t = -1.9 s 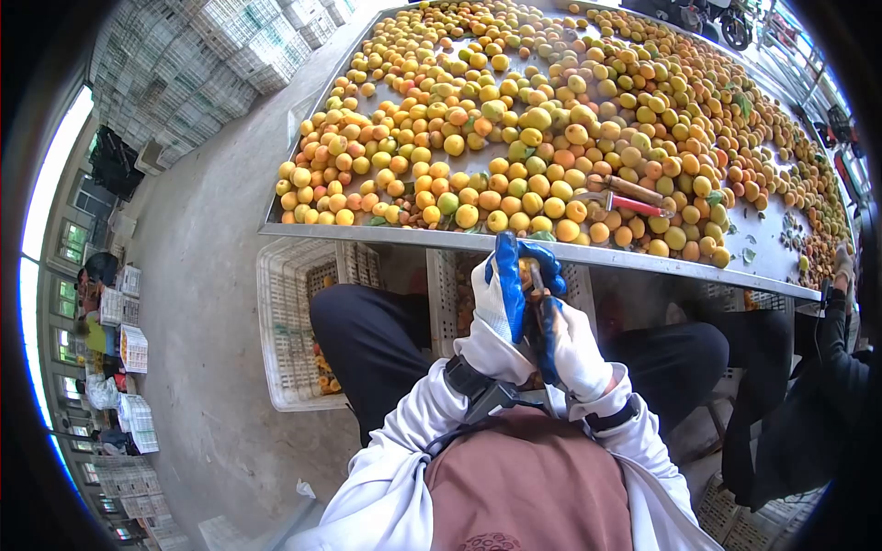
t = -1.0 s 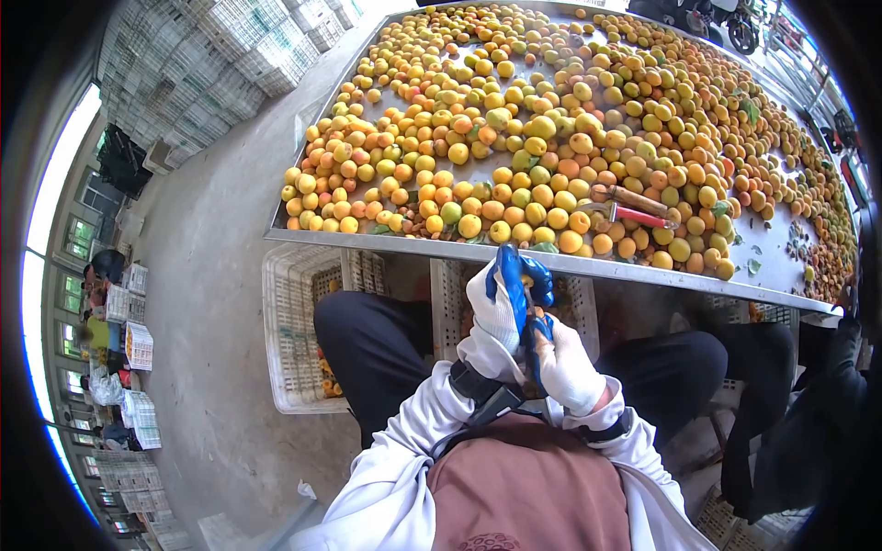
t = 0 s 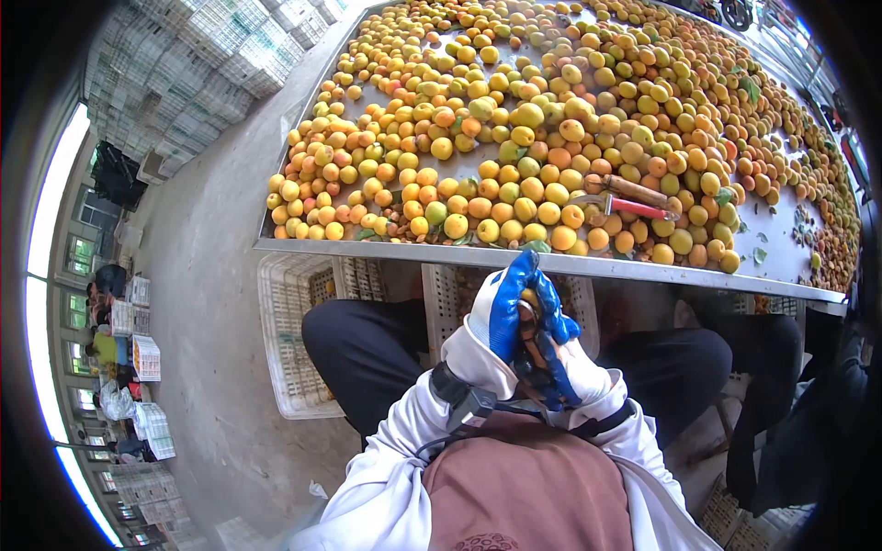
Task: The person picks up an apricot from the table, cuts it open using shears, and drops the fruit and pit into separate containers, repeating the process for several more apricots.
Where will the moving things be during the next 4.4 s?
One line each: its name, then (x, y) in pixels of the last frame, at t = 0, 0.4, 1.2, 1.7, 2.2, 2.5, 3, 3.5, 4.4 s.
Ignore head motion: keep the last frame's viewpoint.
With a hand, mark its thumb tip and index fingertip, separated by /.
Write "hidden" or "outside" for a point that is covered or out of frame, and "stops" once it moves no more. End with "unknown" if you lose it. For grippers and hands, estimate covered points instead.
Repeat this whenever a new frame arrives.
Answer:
wooden-handled knife: (532, 344) (567, 315) (662, 258) stops
red-handled curved knife: (620, 204) (620, 204) (620, 204) (620, 204) (615, 213) (676, 186) (693, 200) (562, 303) (564, 302)
wooden-handled knife: (634, 190) (634, 190) (634, 190) (645, 188) (647, 205) (648, 215) stops
yellow apricot: hidden hidden hidden hidden hidden hidden (564, 206) (515, 251) (550, 256)
left hand: (526, 259)/(547, 298) (517, 210)/(551, 242) (255, 300)/(242, 294) (565, 224)/(553, 202) (583, 232)/(572, 204) (584, 227)/(585, 203) (558, 213)/(566, 188) (520, 264)/(525, 222) (559, 261)/(563, 252)
right hand: (539, 340)/(528, 301) (581, 302)/(575, 344) (644, 209)/(651, 186) (655, 211)/(664, 185) (638, 216)/(636, 206) (681, 202)/(690, 187) (685, 215)/(674, 201) (560, 320)/(553, 308) (557, 307)/(548, 291)

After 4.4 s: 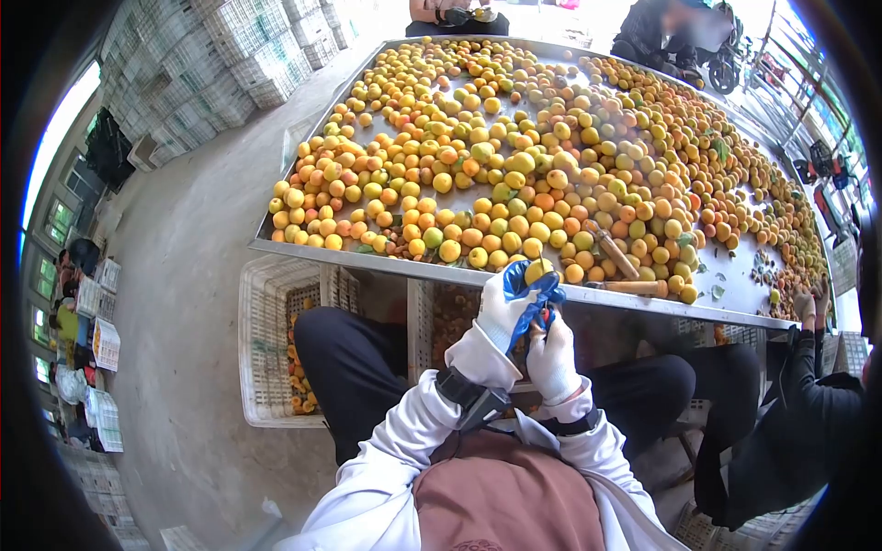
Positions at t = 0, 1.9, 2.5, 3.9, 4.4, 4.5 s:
red-handled curved knife: (546, 314) (582, 289) (600, 276) (672, 286) (560, 313) (545, 321)
yellow apricot: (537, 273) (537, 288) (434, 259) hidden hidden hidden
large yellow-orange apricot: hidden hidden hidden (582, 153) (500, 267) (496, 275)
left hand: (546, 276)/(548, 271) (511, 261)/(536, 271) (437, 262)/(440, 238) (587, 160)/(584, 143) (509, 287)/(501, 245) (504, 295)/(495, 252)
right hand: (539, 320)/(532, 307) (555, 300)/(555, 278) (578, 281)/(582, 266) (651, 294)/(651, 281) (551, 326)/(553, 318) (538, 333)/(539, 325)

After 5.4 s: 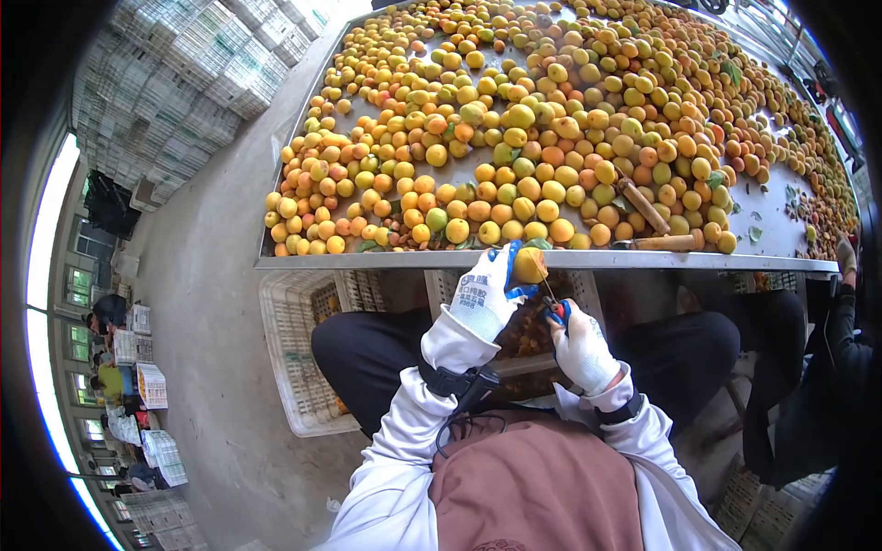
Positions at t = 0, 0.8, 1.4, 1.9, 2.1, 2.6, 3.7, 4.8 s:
red-handled curved knife: (558, 309) (551, 294) (559, 290) (563, 289) (558, 279) (555, 287) (548, 343) (564, 326)
large yellow-orange apricot: (529, 266) (533, 267) (536, 255) (539, 256) (537, 250) (541, 251) (510, 287) (563, 292)
left hand: (530, 285)/(516, 245) (533, 284)/(520, 250) (537, 276)/(519, 235) (540, 275)/(529, 248) (541, 269)/(528, 243) (545, 273)/(528, 247) (506, 303)/(509, 255) (550, 291)/(570, 284)
right hand: (551, 321)/(555, 314) (548, 310)/(558, 304) (556, 305)/(565, 301) (556, 301)/(564, 299) (551, 290)/(557, 288) (547, 295)/(551, 299) (538, 355)/(532, 359) (555, 332)/(547, 326)

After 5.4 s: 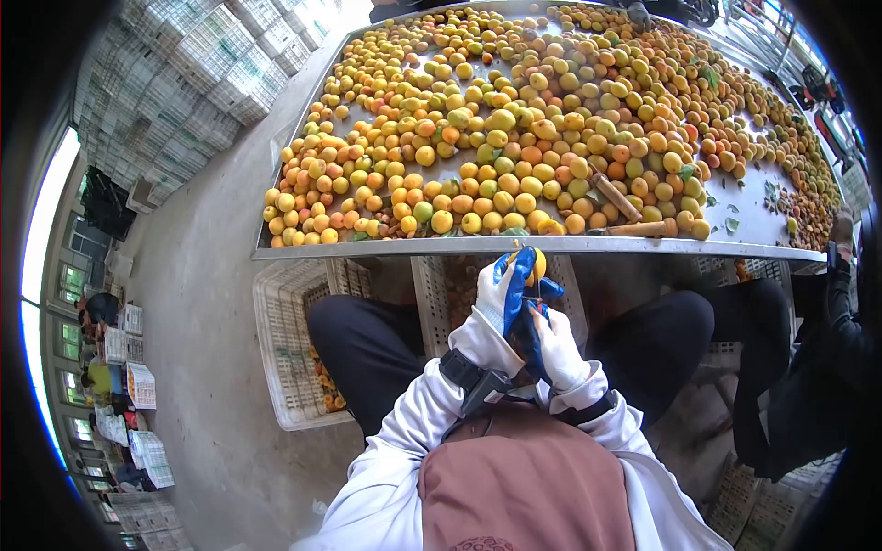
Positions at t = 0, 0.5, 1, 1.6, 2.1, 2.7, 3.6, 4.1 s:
red-handled curved knife: (539, 306) (536, 295) (542, 299) (580, 274) (583, 260) (581, 261) (588, 237) (606, 253)
large yellow-orange apricot: (531, 266) (531, 260) (532, 258) (506, 248) (520, 264) (491, 286) (515, 291) hidden
left hand: (524, 251)/(540, 265) (522, 249)/(538, 256) (529, 246)/(542, 266) (520, 252)/(511, 238) (495, 253)/(513, 240) (464, 255)/(496, 245) (515, 261)/(528, 266) (524, 264)/(540, 266)
right hand: (529, 308)/(514, 315) (529, 306)/(528, 299) (529, 302)/(522, 302) (558, 283)/(556, 267) (561, 267)/(550, 265) (555, 265)/(550, 250) (578, 212)/(553, 225) (600, 224)/(580, 247)

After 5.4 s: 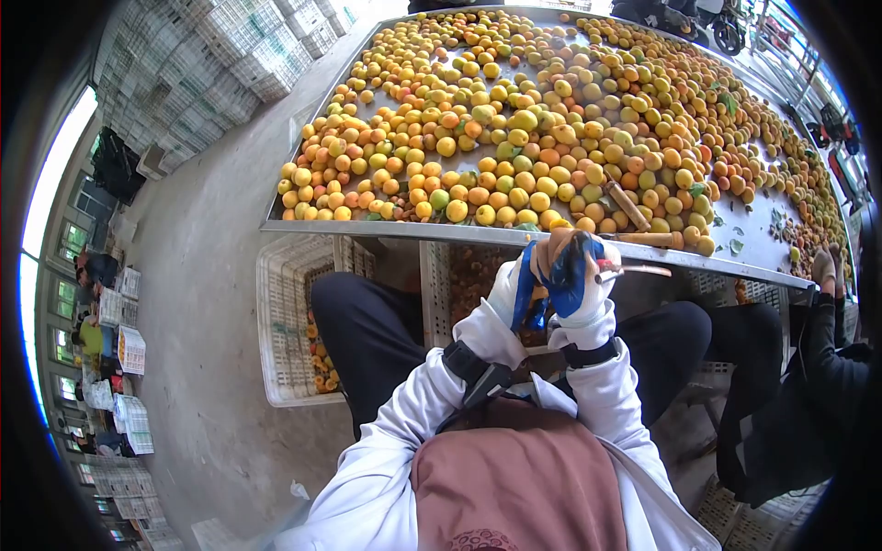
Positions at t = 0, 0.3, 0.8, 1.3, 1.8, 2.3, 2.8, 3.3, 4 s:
red-handled curved knife: (604, 271) (595, 215) (627, 232) (612, 230) (623, 243) (578, 248) (546, 261) (532, 288) (577, 256)
large yellow-orange apricot: hidden hidden (534, 260) (534, 261) (535, 262) (515, 245) (395, 248) (281, 255) hidden
left hand: (556, 274)/(554, 259) (531, 257)/(543, 256) (520, 237)/(536, 251) (518, 238)/(534, 237) (521, 241)/(543, 241) (489, 223)/(513, 236) (514, 252)/(512, 239) (279, 253)/(275, 242) (540, 131)/(536, 103)
right hand: (579, 249)/(556, 260) (574, 198)/(559, 220) (622, 193)/(593, 218) (606, 202)/(576, 212) (616, 215)/(596, 234) (551, 248)/(551, 250) (518, 265)/(517, 258) (520, 295)/(530, 287) (569, 272)/(576, 251)

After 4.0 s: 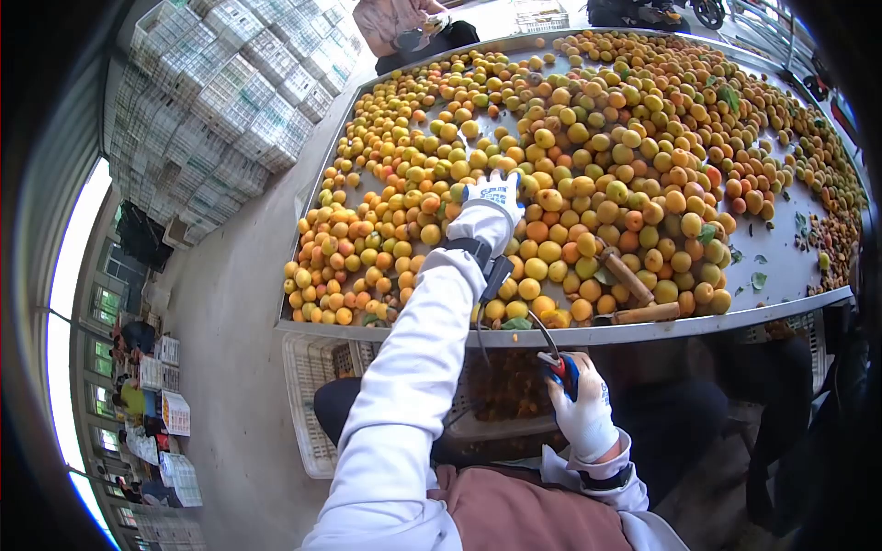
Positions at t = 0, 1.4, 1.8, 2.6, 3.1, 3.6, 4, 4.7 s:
red-handled curved knife: (558, 365) (505, 380) (506, 378) (500, 360) (498, 378) (498, 396) (510, 394) (527, 384)
large yellow-green apricot: hidden (468, 337) (471, 337) (470, 334) (460, 351) (476, 363) (485, 359) (504, 410)
left hand: (519, 206)/(511, 173) (475, 350)/(453, 325) (481, 355)/(458, 329) (478, 348)/(460, 325) (466, 354)/(465, 335) (490, 364)/(481, 347) (481, 358)/(491, 341) (517, 419)/(506, 383)
right hand: (549, 384)/(557, 360) (502, 392)/(502, 384) (501, 389)/(504, 383) (497, 373)/(503, 367) (493, 391)/(497, 382) (491, 403)/(486, 410) (501, 400)/(501, 396) (516, 394)/(514, 406)

